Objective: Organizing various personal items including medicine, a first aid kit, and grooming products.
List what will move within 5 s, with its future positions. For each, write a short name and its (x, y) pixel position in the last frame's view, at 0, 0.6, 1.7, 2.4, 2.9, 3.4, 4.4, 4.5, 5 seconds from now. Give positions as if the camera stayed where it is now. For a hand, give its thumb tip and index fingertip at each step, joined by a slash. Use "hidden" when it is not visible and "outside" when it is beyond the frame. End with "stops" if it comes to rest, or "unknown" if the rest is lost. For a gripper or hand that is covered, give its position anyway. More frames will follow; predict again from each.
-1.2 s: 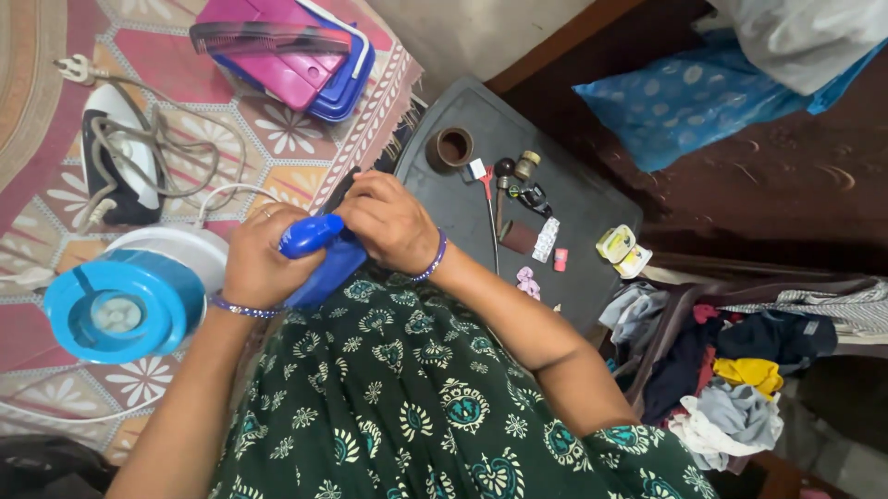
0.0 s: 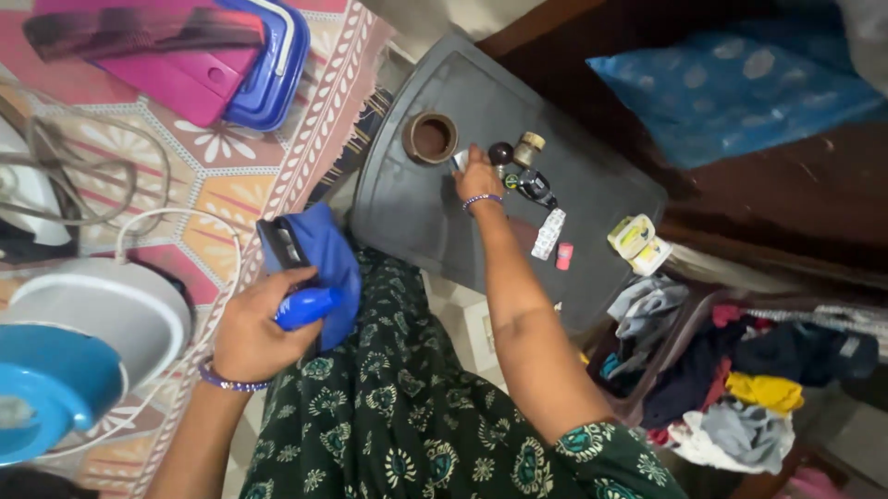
small blue bottle: (307, 306) (346, 320) (344, 368) (254, 281) (267, 264) (307, 276) (344, 340) (348, 358) (340, 377)
blue zippered pouch: (316, 263) (345, 229) (285, 275) (322, 240) (314, 239) (327, 245) (356, 268) (358, 267) (316, 265)
small white and blue medicine box: (462, 161) (450, 185) hidden hidden hidden hidden hidden hidden hidden
left hand: (316, 316)/(310, 269) (325, 333)/(330, 293) (324, 375)/(328, 349) (277, 308)/(278, 280) (290, 300)/(299, 275) (322, 308)/(332, 282) (333, 354)/(343, 328) (329, 366)/(344, 345) (313, 369)/(330, 356)
right hand: (456, 172)/(475, 143) (476, 185)/(468, 161) (360, 272)/(367, 264) (280, 331)/(286, 315) (288, 340)/(305, 318) (335, 329)/(343, 308) (408, 264)/(412, 263) (412, 240)/(417, 237) (353, 282)/(355, 263)

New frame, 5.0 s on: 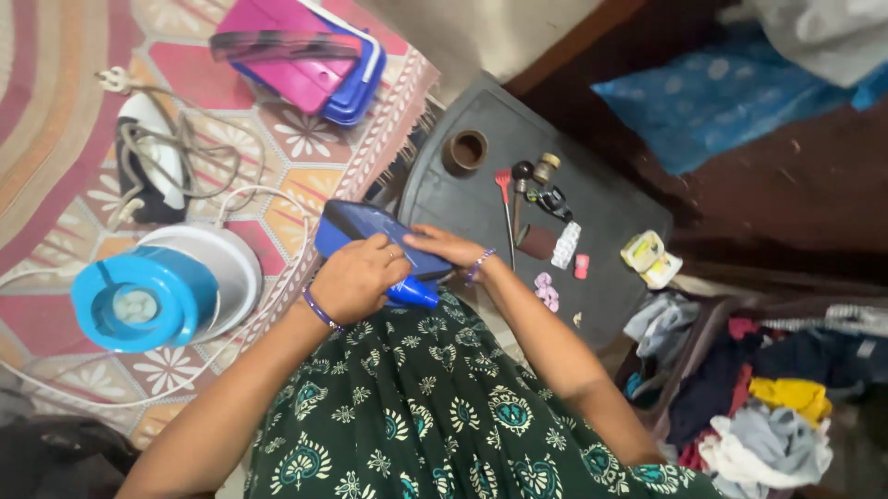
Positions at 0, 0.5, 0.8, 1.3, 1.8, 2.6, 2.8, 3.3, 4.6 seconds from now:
small blue bottle: (412, 292) (279, 266) (231, 233) (273, 222) (361, 242) (495, 289) (507, 298) (528, 299) (503, 393)
blue zippered pouch: (375, 236) (303, 210) (291, 156) (264, 172) (264, 172) (264, 172) (264, 172) (264, 172) hidden
black bottle: (554, 204) (554, 204) (554, 204) (554, 204) (554, 204) (554, 204) (554, 204) (607, 218) (587, 403)
left hand: (387, 287)/(403, 271) (295, 273)/(279, 255) (267, 238)/(244, 222) (292, 233)/(273, 224) (371, 250)/(361, 247) (503, 299)/(500, 287) (516, 308)/(511, 297) (547, 306)/(533, 298) (515, 413)/(526, 389)
right hand: (411, 238)/(409, 232) (328, 220)/(326, 195) (333, 196)/(338, 176) (391, 284)/(391, 274) (441, 272)/(448, 262) (546, 294)/(548, 285) (567, 282)/(566, 273) (577, 260)/(584, 247) (537, 379)/(528, 362)

